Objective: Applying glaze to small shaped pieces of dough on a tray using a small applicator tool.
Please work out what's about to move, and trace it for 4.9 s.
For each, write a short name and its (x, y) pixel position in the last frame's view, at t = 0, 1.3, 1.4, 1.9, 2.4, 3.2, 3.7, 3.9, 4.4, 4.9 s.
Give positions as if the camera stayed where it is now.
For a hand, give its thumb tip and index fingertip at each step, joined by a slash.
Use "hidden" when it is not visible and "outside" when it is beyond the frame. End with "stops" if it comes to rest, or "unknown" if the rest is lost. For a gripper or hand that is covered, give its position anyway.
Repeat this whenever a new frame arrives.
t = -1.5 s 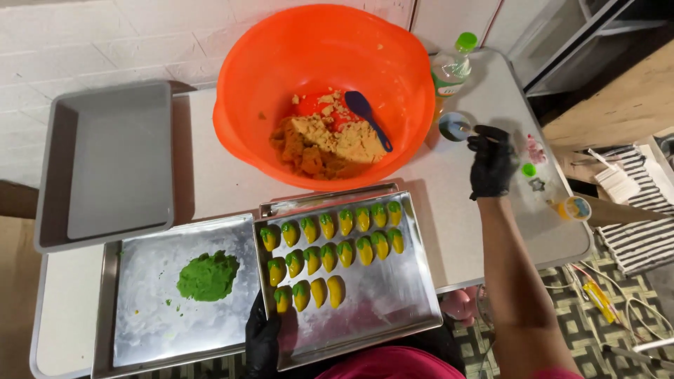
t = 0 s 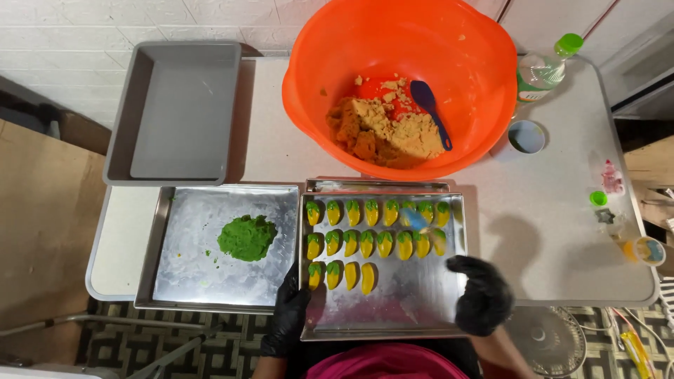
small blue silicone brush with clear handle: (437, 240) (495, 196) (558, 165) (538, 144) (538, 164) (568, 176) (569, 179) (482, 214) (384, 258) (376, 262)
right hand: (479, 289)/(471, 279) (532, 222)/(525, 218) (589, 190)/(579, 184) (547, 150)/(545, 138) (551, 190)/(544, 171) (586, 183)/(585, 175) (584, 200)/(602, 203) (534, 238)/(531, 232) (411, 278)/(409, 272) (398, 293)/(392, 284)

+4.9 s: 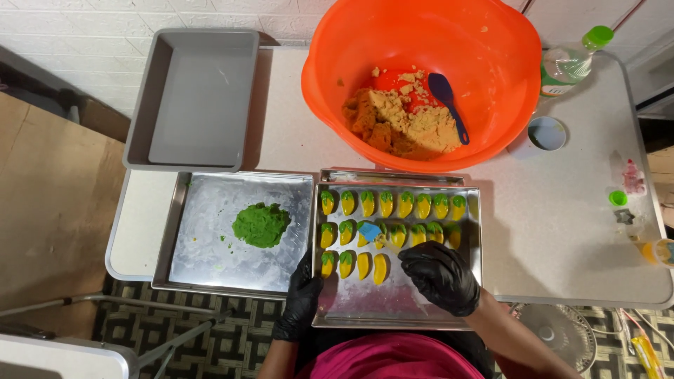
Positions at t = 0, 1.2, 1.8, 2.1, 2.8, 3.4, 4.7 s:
small blue silicone brush with clear handle: (391, 246) (380, 269) (581, 139) (550, 138) (561, 192) (402, 254) (407, 261)
right hand: (412, 277)/(406, 268) (394, 296)/(390, 289) (603, 148)/(603, 140) (555, 143)/(553, 131) (593, 215)/(592, 224) (413, 278)/(409, 272) (413, 289)/(415, 282)

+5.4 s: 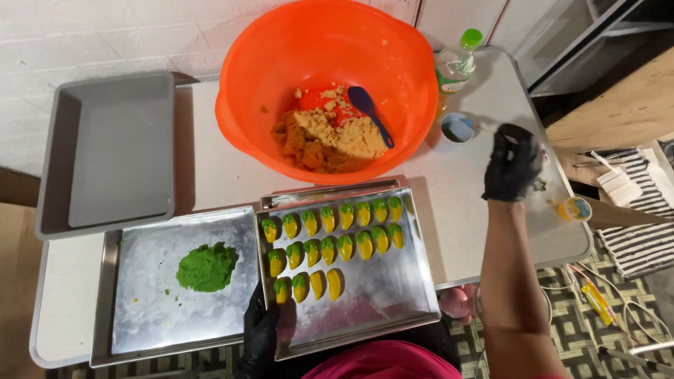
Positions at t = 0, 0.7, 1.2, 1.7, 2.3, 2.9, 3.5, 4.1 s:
small blue silicone brush with clear handle: (487, 128) (475, 138) (455, 197) (371, 256) (374, 258) (360, 262) (489, 136) (472, 145)
right hand: (499, 135)/(498, 132) (493, 152)/(486, 139) (488, 203)/(493, 204) (388, 260)/(387, 254) (382, 274)/(382, 266) (375, 287)/(371, 278) (505, 143)/(502, 137) (485, 155)/(478, 145)

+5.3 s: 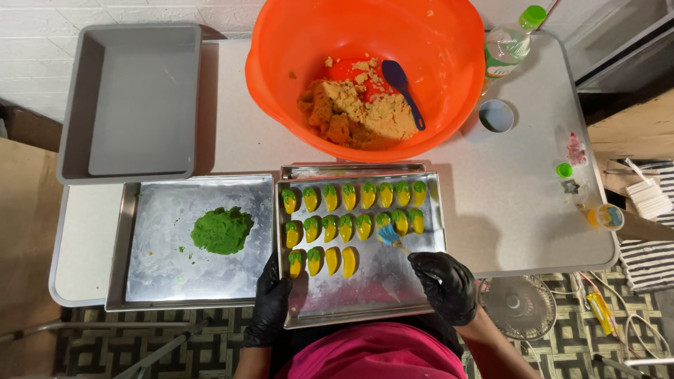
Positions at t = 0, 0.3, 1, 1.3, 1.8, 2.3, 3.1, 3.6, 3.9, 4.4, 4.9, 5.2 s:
small blue silicone brush with clear handle: (404, 251) (404, 235) (400, 261) (408, 238) (415, 223) (428, 210) (400, 247) (421, 238) (531, 124) (511, 119) (537, 132) (537, 133)
right hand: (418, 269)/(418, 260) (418, 259)/(416, 250) (418, 278)/(415, 272) (433, 241)/(430, 237) (440, 207)/(438, 203) (453, 197)/(452, 196) (405, 272)/(406, 263) (438, 241)/(428, 237) (553, 136)/(550, 128) (521, 122)/(516, 110) (553, 141)/(557, 131) (556, 141)/(558, 130)

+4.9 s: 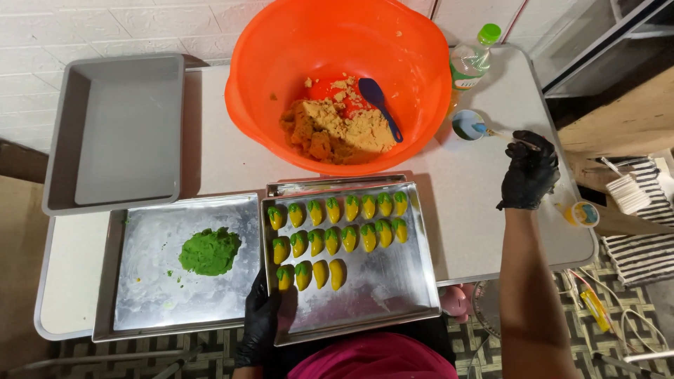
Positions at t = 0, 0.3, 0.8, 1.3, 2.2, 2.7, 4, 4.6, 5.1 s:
small blue silicone brush with clear handle: (504, 137) (506, 138) (509, 150) (506, 142) (408, 240) (413, 242) (418, 230) (433, 218) (495, 145)
right hand: (520, 144)/(522, 135) (524, 144)/(525, 134) (534, 155)/(530, 147) (523, 153)/(526, 144) (430, 226)/(435, 224) (426, 242)/(430, 240) (442, 220)/(447, 219) (459, 207)/(462, 210) (518, 151)/(523, 151)

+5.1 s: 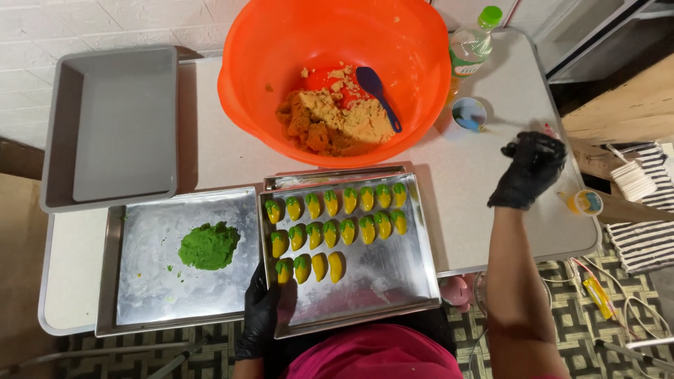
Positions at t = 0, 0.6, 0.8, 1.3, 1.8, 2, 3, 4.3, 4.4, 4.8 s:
small blue silicone brush with clear handle: (497, 134) (494, 116) (505, 118) (501, 133) (441, 218) (427, 225) (428, 235) (473, 114) (472, 115) (480, 145)
right hand: (521, 139)/(525, 139) (511, 123)/(505, 112) (526, 126)/(526, 118) (524, 141)/(523, 136) (474, 217)/(479, 217) (461, 222)/(465, 222) (440, 249)/(442, 248) (480, 115)/(478, 105) (475, 117)/(472, 106) (488, 165)/(479, 146)

